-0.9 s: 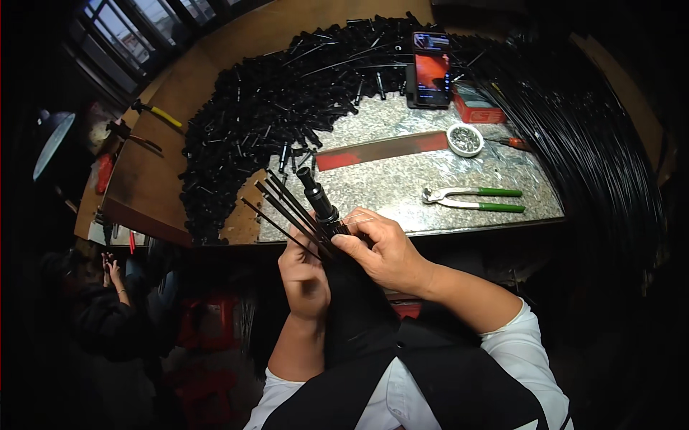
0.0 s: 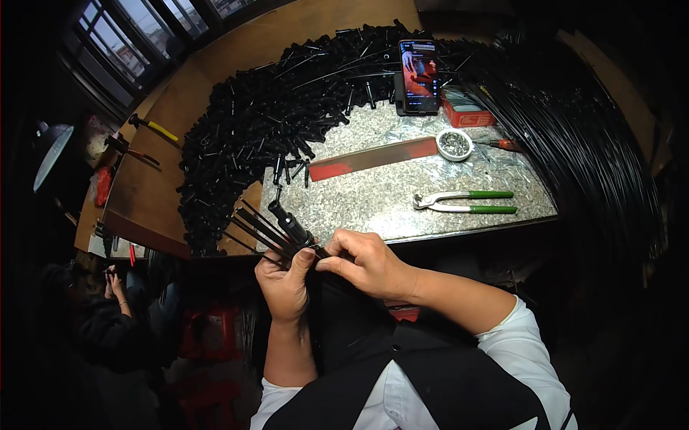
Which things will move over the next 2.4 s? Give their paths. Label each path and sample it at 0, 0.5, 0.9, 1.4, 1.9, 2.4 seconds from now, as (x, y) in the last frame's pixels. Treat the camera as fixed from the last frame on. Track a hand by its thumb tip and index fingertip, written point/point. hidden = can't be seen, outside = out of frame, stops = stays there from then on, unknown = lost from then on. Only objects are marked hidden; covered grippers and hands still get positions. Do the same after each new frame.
black umbrella rib and runner assembly: (294, 234) (294, 246) (301, 225) (285, 236) (285, 240) (290, 249)
left hand: (306, 247)/(298, 236) (303, 258)/(298, 240) (314, 243)/(291, 208) (310, 240)/(296, 226) (313, 245)/(306, 239) (316, 250)/(305, 246)
right hand: (322, 266)/(342, 257) (322, 270)/(335, 268) (321, 252)/(338, 251) (314, 255)/(327, 257) (319, 258)/(330, 257) (321, 264)/(330, 255)

